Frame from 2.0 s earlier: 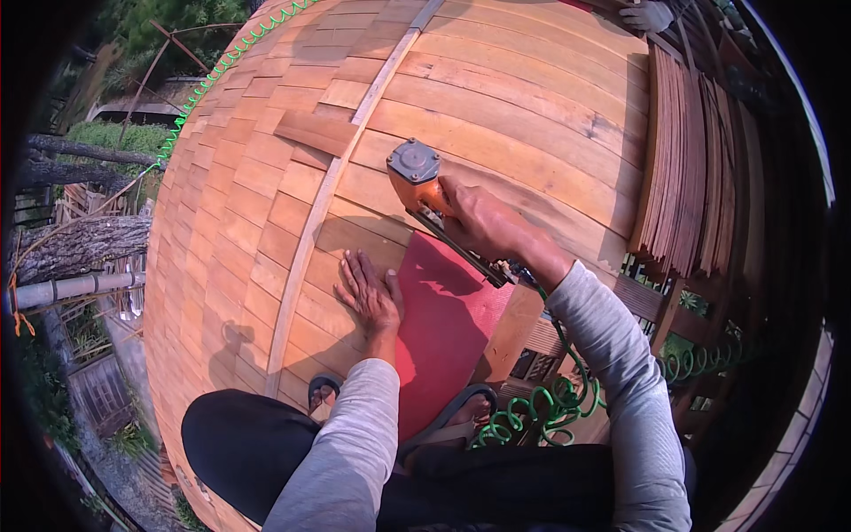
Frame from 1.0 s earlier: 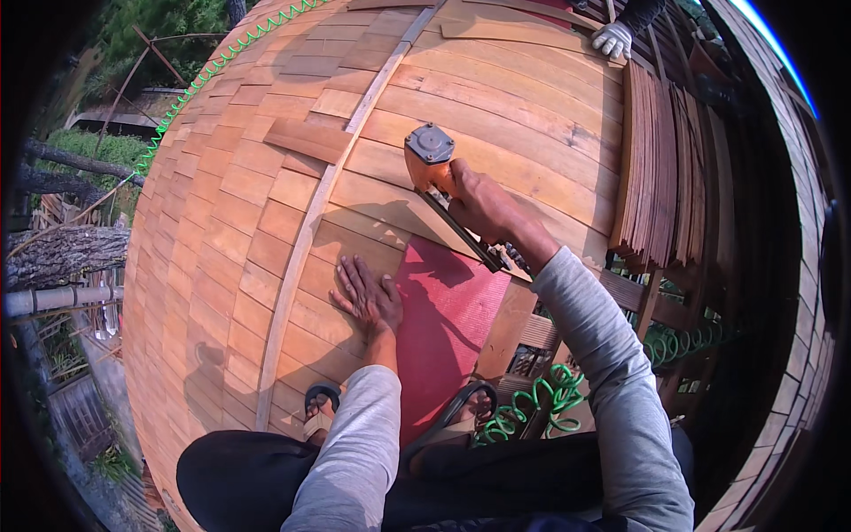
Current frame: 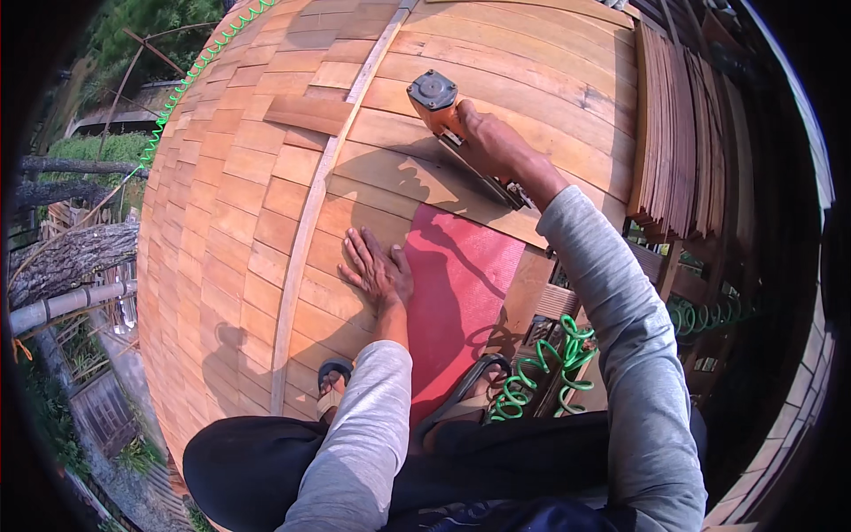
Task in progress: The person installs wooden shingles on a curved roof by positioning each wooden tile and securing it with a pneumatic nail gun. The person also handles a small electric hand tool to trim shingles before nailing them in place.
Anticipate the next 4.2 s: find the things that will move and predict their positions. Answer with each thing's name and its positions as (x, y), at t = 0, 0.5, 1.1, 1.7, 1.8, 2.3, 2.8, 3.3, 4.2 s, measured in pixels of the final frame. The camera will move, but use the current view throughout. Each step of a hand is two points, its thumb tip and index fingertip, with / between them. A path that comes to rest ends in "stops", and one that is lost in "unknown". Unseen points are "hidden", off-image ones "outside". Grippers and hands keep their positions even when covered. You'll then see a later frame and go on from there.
orange pneumatic nail gun: (443, 114) (441, 86) (568, 86) (726, 341) (710, 371) (709, 394) (689, 365) (688, 341) (568, 531)
green coiled air hose: (545, 362) (541, 351) (599, 375) (617, 411) (607, 417) (600, 447) (560, 421) (579, 417) (600, 442)
left hand: (393, 245)/(360, 227) (384, 247)/(352, 229) (380, 237)/(348, 222) (559, 326)/(556, 320) (565, 339)/(562, 340) (532, 372)/(519, 365) (534, 365)/(514, 368) (541, 379)/(517, 380) unknown
right hand: (465, 140)/(464, 116) (460, 109)/(463, 93) (576, 132)/(572, 130) (715, 377)/(720, 349) (694, 403)/(700, 379) (688, 418)/(694, 406) (675, 390)/(685, 370) (675, 369)/(683, 354) outside

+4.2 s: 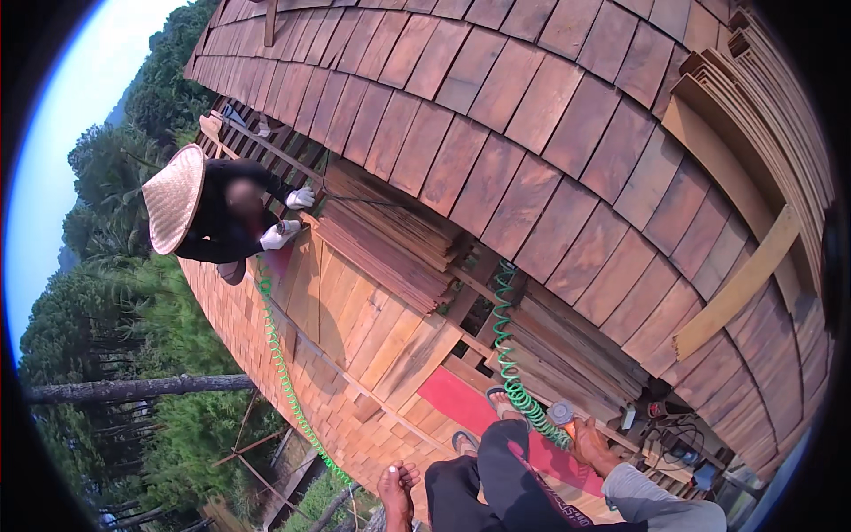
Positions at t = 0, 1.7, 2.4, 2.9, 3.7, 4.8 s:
orange pneumatic nail gun: (569, 424) (278, 503) (273, 477) (231, 453) (204, 419) (397, 441)
green coiled air hose: (519, 392) (481, 422) (415, 372) (361, 380) (362, 377) (382, 365)
left hand: (390, 465)/(401, 463) (520, 233)/(551, 185) (525, 234)/(556, 181) unknown
right hand: (571, 444)/(578, 423) (264, 495)/(272, 506) (261, 481)/(267, 477) (220, 440)/(229, 454) (189, 416)/(204, 430) (391, 432)/(396, 440)

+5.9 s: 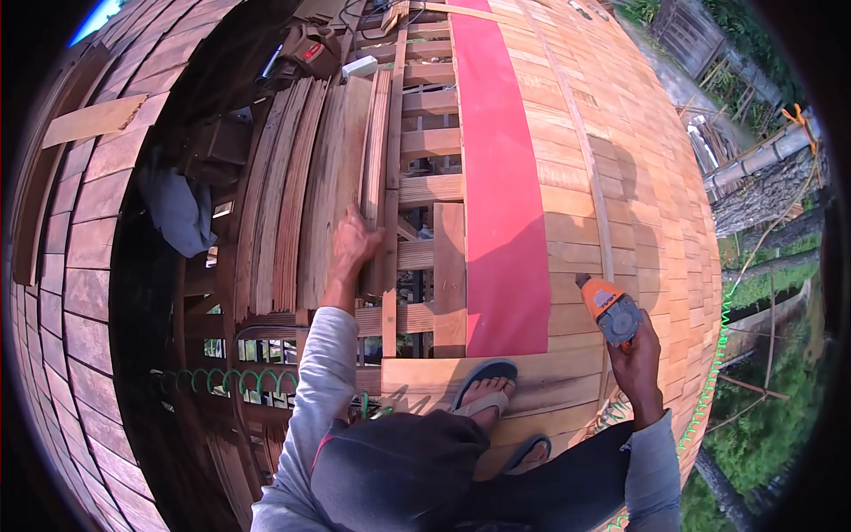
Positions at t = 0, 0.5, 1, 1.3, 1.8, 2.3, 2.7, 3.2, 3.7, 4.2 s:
orange pneumatic nail gun: (610, 310) (611, 308) (598, 313) (614, 319) (618, 314) (609, 310) (593, 324) (596, 318) (609, 327) (601, 325)
green coiled air hose: (366, 406) (356, 402) (358, 405) (364, 410) (285, 388) (314, 395) (329, 393) (362, 412) (305, 384) (275, 391)
bundle of wooden shingles: (375, 180) (370, 191) (372, 206) (371, 243) (372, 274) (210, 202) (240, 192) (236, 209) stops
dark brown wooden plank: (449, 279) (449, 279) (449, 279) (449, 279) (449, 279) (449, 279) (449, 279) (449, 279) (423, 193) (329, 193)
left hand: (387, 231)/(362, 210) (367, 233)/(342, 218) (366, 260)/(340, 246) (359, 301)/(346, 287) (366, 332)/(357, 315) (216, 279)/(193, 263) (243, 260)/(218, 234) (397, 269)/(380, 261) (418, 183)/(407, 190) (327, 178)/(317, 169)
right hand: (614, 338)/(620, 311) (612, 336)/(618, 314) (606, 341)/(610, 300) (619, 347)/(623, 320) (619, 341)/(623, 323) (612, 337)/(618, 321) (603, 350)/(608, 333) (607, 343)/(609, 321) (617, 351)/(623, 332) (610, 351)/(612, 327)

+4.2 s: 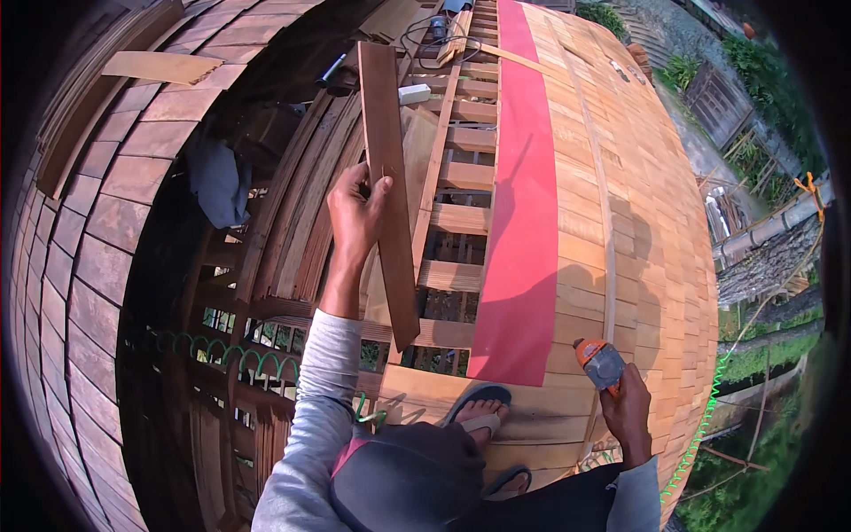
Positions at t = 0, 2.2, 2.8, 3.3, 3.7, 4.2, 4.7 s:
orange pneumatic nail gun: (601, 364) (617, 361) (622, 364) (620, 365) (665, 359) (674, 360) (647, 342)
green coiled air hose: (279, 368) (355, 400) (370, 412) (311, 373) (377, 405) (318, 383) (332, 381)
light wooden shingle: (415, 166) (415, 166) (415, 166) (412, 219) (475, 247) (540, 361) (527, 371)
left hand: (387, 180)/(380, 170) (250, 214)/(248, 228) (387, 283)/(367, 266) (386, 275)/(374, 259) (364, 297)/(367, 284) (442, 332)/(442, 323) (437, 345)/(439, 333)
right hand: (606, 390)/(611, 367) (621, 393)/(631, 377) (625, 392)/(634, 378) (622, 393)/(632, 372) (656, 389)/(668, 370) (664, 391)/(677, 371) (645, 374)/(655, 348)

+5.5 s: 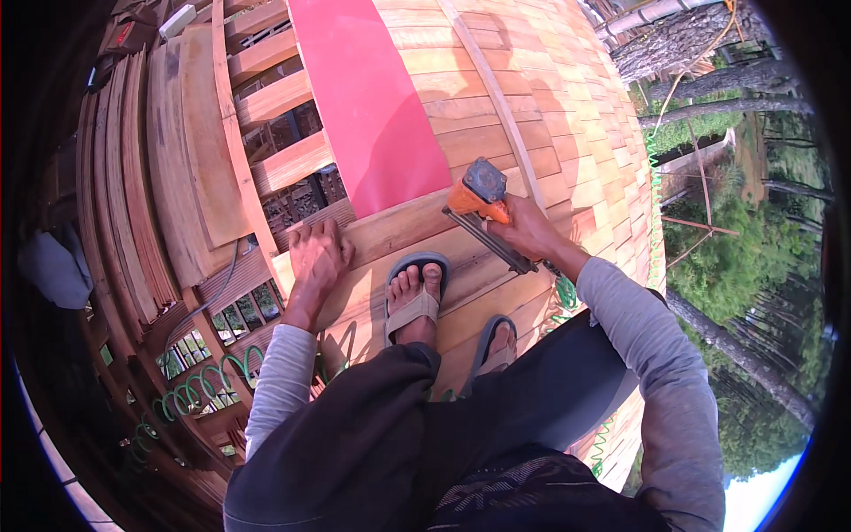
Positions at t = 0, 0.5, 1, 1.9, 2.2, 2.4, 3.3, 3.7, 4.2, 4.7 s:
orange pneumatic nail gun: (479, 197) (504, 194) (502, 213) (496, 188) (361, 254) (306, 255) (302, 276) (295, 288) (538, 93) (578, 100)
green coiled air hose: (213, 383) (218, 373) (213, 377) (242, 365) (274, 369) (278, 362) (294, 369) (503, 244) (560, 264) (555, 271)
light wooden shingle: (399, 227) (400, 225) (413, 218) (388, 230) (418, 216) stops
light wooden shingle: (209, 140) (209, 140) (209, 140) (209, 140) (209, 140) (209, 140) (212, 172) (197, 153) (396, 102) (424, 153)
left hand: (348, 235)/(330, 227) (355, 233)/(334, 232) (352, 233)/(330, 233) (339, 222)/(321, 213) (185, 196)/(176, 190) (204, 188)/(189, 176) (225, 184)/(203, 180) (192, 191)/(190, 199) (318, 189)/(323, 175) (345, 206)/(337, 176)
right hand: (487, 222)/(488, 201) (504, 222)/(506, 201) (501, 239)/(502, 220) (501, 209)/(501, 193) (392, 245)/(353, 219) (334, 260)/(319, 239) (332, 275)/(307, 257) (332, 278)/(304, 254) (531, 128)/(534, 101) (560, 127)/(566, 107)

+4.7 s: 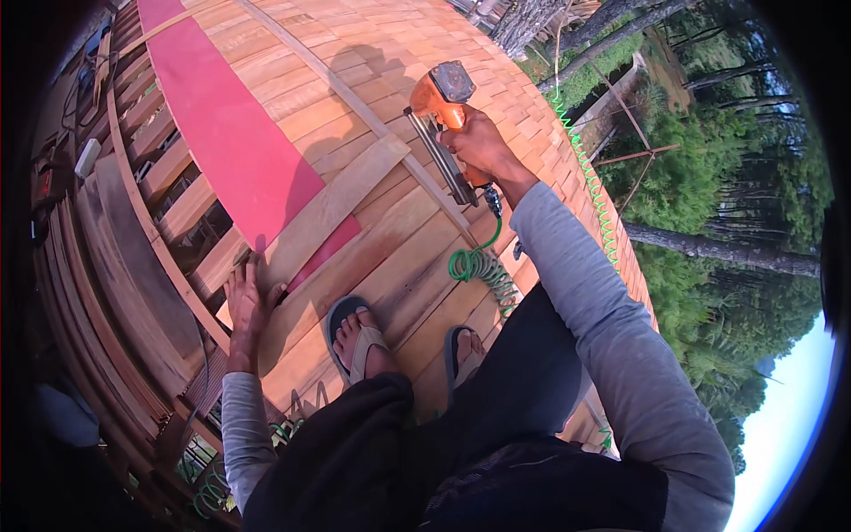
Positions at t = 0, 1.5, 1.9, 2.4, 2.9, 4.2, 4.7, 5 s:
orange pneumatic nail gun: (445, 102) (405, 108) (384, 133) (384, 183) (386, 198) (381, 180) stops
green coiled air hose: (485, 270) (480, 266) (475, 287) (492, 292) (491, 306) (485, 287) stops
light wooden shingle: (326, 213) (321, 243) (318, 245) (315, 249) (315, 248) (302, 264) stops
gray-brown wooden shingle: (140, 253) (140, 253) (140, 253) (140, 253) (140, 253) (136, 257) (135, 271) (131, 256)
left hand: (279, 285)/(263, 261) (269, 287)/(257, 264) (274, 286)/(262, 261) (273, 288)/(260, 264) (272, 287)/(258, 263) (181, 312)/(163, 311) (111, 344)/(107, 350) (192, 293)/(149, 289)
right hand: (437, 137)/(437, 114) (404, 143)/(409, 119) (381, 156)/(396, 140) (391, 203)/(400, 179) (397, 224)/(400, 198) (390, 202)/(389, 180) stops

